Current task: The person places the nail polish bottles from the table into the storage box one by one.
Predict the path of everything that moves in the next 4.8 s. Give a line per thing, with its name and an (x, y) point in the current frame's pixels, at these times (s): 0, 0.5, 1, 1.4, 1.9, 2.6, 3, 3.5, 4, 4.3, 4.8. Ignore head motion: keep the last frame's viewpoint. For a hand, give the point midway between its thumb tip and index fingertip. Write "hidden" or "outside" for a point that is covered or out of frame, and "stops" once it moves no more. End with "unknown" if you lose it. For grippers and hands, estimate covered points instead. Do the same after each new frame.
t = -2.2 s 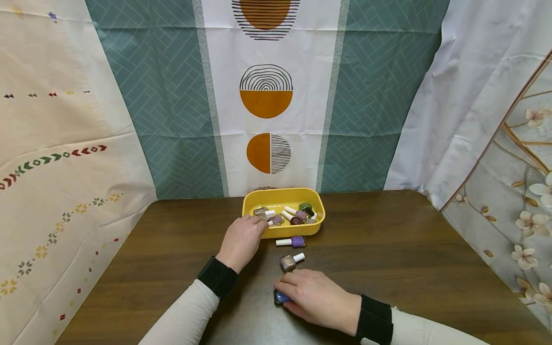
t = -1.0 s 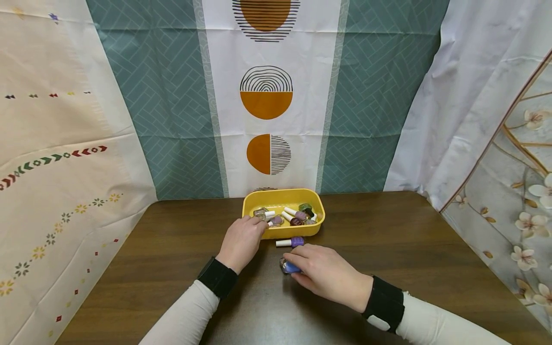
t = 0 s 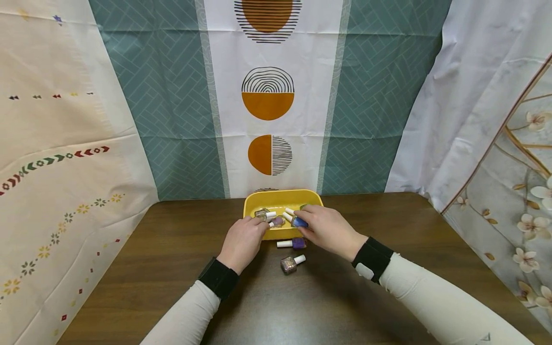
blue nail polish bottle: (300, 222) (300, 211) (299, 205) (301, 201) (298, 202) (298, 203) (298, 205) stops
right hand: (294, 225) (295, 213) (294, 207) (296, 201) (295, 204) (295, 207) stops

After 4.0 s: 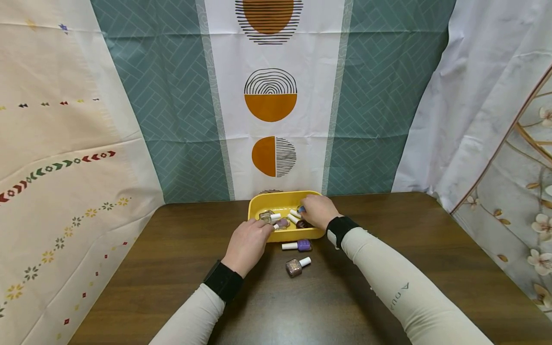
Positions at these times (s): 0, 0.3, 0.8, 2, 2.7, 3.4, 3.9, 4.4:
right hand: (300, 212) (301, 212) (299, 212) (294, 221) (292, 242) (289, 263) (288, 274) (288, 273)

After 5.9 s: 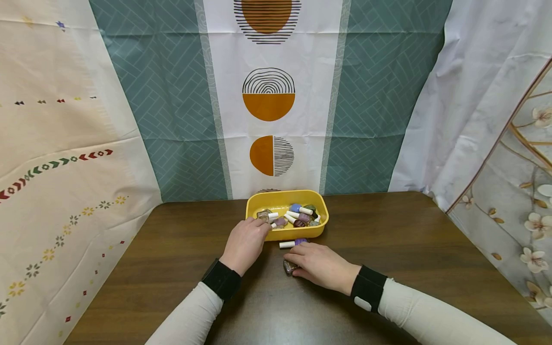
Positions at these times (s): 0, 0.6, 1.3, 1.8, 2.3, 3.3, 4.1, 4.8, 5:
bronze glitter nail polish bottle: (291, 267) (290, 268) (290, 270) (290, 269) (290, 264) (294, 231) (292, 217) stops
right hand: (286, 268) (286, 269) (286, 270) (286, 269) (286, 266) (293, 235) (290, 219) stops

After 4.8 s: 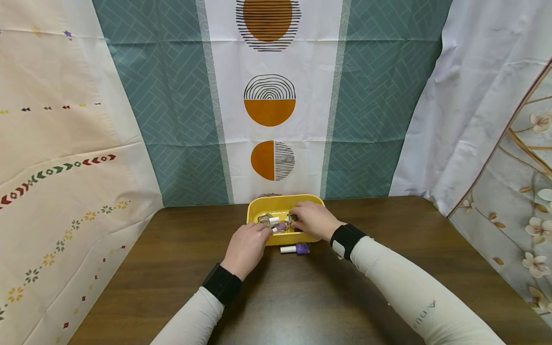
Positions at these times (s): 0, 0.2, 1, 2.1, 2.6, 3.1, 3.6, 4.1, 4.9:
right hand: (288, 223) (289, 225) (289, 229) (288, 230) (288, 230) (285, 222) (287, 221) (292, 236) (296, 260)

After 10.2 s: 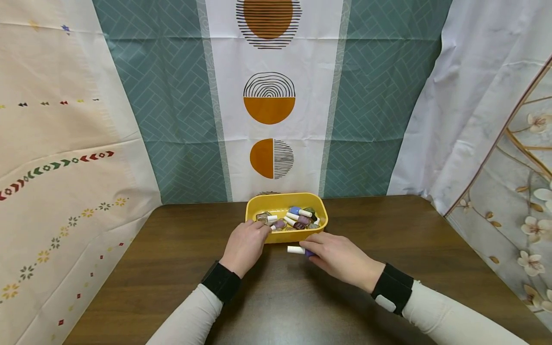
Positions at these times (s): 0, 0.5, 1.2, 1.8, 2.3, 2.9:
purple nail polish bottle: (302, 251) (304, 228) (294, 211) (292, 211) stops
right hand: (304, 255) (303, 233) (294, 218) (292, 218) stops

